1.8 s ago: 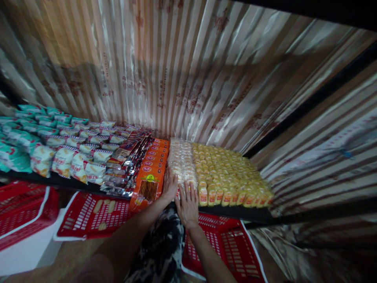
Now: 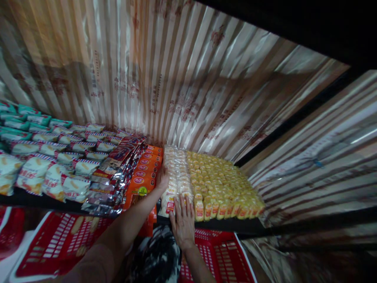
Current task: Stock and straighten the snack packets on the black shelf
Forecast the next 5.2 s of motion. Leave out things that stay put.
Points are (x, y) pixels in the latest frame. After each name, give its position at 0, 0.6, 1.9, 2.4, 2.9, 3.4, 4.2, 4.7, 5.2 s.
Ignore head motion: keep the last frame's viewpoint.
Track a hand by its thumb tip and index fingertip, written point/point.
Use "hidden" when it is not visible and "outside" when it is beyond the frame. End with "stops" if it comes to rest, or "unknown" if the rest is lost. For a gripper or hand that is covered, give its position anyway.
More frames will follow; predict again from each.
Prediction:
left hand: (166, 166)/(168, 164) (165, 172)/(166, 166) (197, 239)/(201, 238) (208, 234)/(211, 218) (206, 228)/(212, 216) (204, 227)/(212, 214) stops
right hand: (172, 212)/(174, 198) (172, 212)/(174, 198) (211, 212)/(207, 198) (229, 203)/(225, 191) (193, 179)/(194, 171) unknown

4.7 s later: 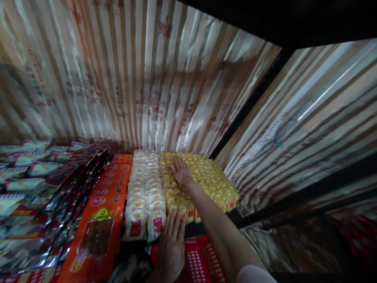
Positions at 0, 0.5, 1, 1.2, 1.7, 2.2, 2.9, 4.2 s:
left hand: (178, 238)/(187, 218) (179, 237)/(186, 219) (179, 237)/(186, 219) (182, 236)/(186, 219) (183, 238)/(186, 219) (180, 237)/(186, 220) (178, 241)/(185, 222) (118, 237)/(128, 223)
right hand: (172, 167)/(176, 160) (174, 164)/(178, 158) (179, 163)/(184, 159) (179, 163)/(184, 159) (188, 163)/(193, 159) (205, 167)/(206, 161) (200, 228)/(196, 214) (175, 244)/(172, 225)

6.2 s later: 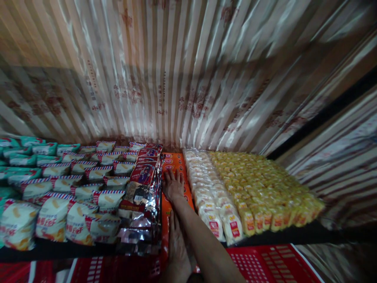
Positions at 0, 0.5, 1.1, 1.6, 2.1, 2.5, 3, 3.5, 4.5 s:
right hand: (164, 179)/(165, 171) (162, 175)/(163, 166) (164, 169)/(164, 161) (164, 167)/(166, 159) (166, 164)/(168, 156) (180, 189)/(175, 180) (205, 259)/(196, 244) (200, 263)/(193, 244) outside

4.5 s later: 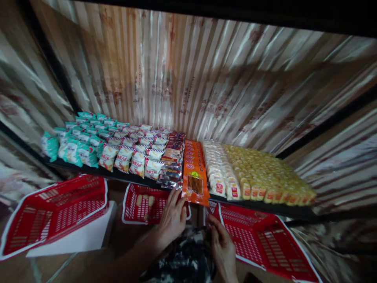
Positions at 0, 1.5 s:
left hand: (182, 208)/(187, 199) outside
right hand: (211, 227)/(208, 219) outside

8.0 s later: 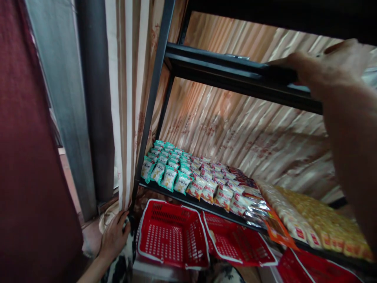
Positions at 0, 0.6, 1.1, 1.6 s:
smartphone in a light case: hidden (296, 167) (199, 226) (183, 201)
left hand: (127, 221)/(128, 212) (140, 230)/(142, 221) (185, 226)/(193, 218) (174, 193)/(189, 198)

